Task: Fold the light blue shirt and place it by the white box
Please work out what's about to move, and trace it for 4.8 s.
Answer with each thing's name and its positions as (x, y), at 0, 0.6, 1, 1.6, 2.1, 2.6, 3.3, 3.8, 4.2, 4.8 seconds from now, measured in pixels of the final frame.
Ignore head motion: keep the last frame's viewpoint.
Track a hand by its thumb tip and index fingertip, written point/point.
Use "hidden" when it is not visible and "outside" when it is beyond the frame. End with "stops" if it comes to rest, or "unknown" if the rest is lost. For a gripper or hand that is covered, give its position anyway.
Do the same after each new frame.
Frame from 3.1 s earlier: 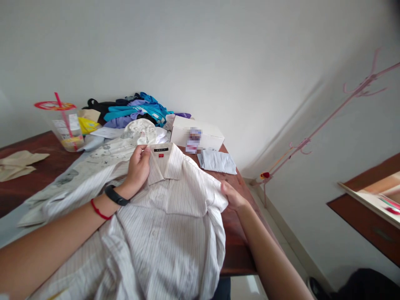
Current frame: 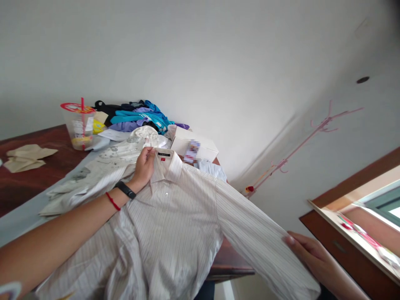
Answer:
white pinstriped button-up shirt: (164, 235) (164, 234) (165, 235) (162, 236) (160, 237) (159, 235) (188, 265) (200, 249) (189, 242) (191, 246)
left hand: (154, 150)/(156, 152) (154, 150)/(155, 152) (157, 151)/(158, 153) (158, 153)/(159, 155) (158, 153)/(159, 155) (162, 154)/(164, 154) (203, 196)/(202, 193) (209, 172)/(204, 168) (188, 180)/(183, 179) (189, 182)/(184, 178)
right hand: (281, 238)/(287, 254) (265, 244)/(268, 256) (278, 239)/(284, 257) (261, 233)/(267, 247) (225, 202)/(225, 206) (195, 183)/(194, 188) (262, 222)/(257, 223) (260, 192)/(257, 194) (219, 196)/(222, 195) (257, 233)/(250, 235)

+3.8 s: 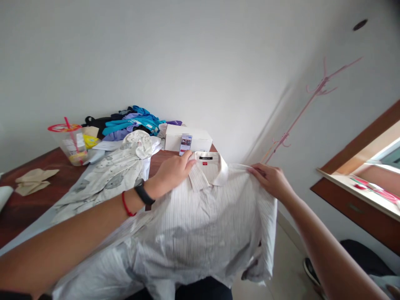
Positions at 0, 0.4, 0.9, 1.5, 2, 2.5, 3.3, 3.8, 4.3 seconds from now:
white pinstriped button-up shirt: (197, 232) (193, 229) (193, 231) (196, 234) (194, 235) (187, 237) (185, 240) (187, 236) (187, 236)
left hand: (195, 161)/(191, 159) (184, 174)/(180, 173) (185, 175)/(180, 173) (201, 181)/(202, 175) (203, 186)/(203, 177) (204, 180)/(203, 173) (212, 189)/(206, 184) (208, 183)/(211, 177) (210, 177)/(212, 174)
right hand: (249, 171)/(248, 173) (217, 182)/(220, 181) (252, 209)/(248, 213) (260, 197)/(256, 202) (272, 233)/(270, 233) (229, 250)/(223, 229) (212, 194)/(206, 184) (231, 247)/(227, 250) (236, 254)/(224, 239)

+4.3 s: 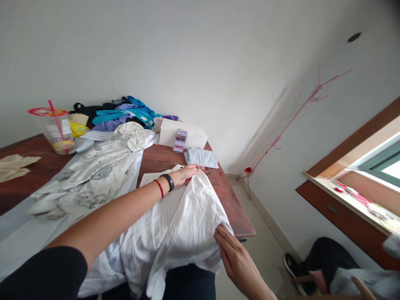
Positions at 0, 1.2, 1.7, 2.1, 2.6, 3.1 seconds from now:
white pinstriped button-up shirt: (175, 230) (179, 227) (175, 223) (173, 220) (178, 208) (180, 215)
right hand: (222, 247)/(211, 233) (236, 222)/(229, 223) unknown

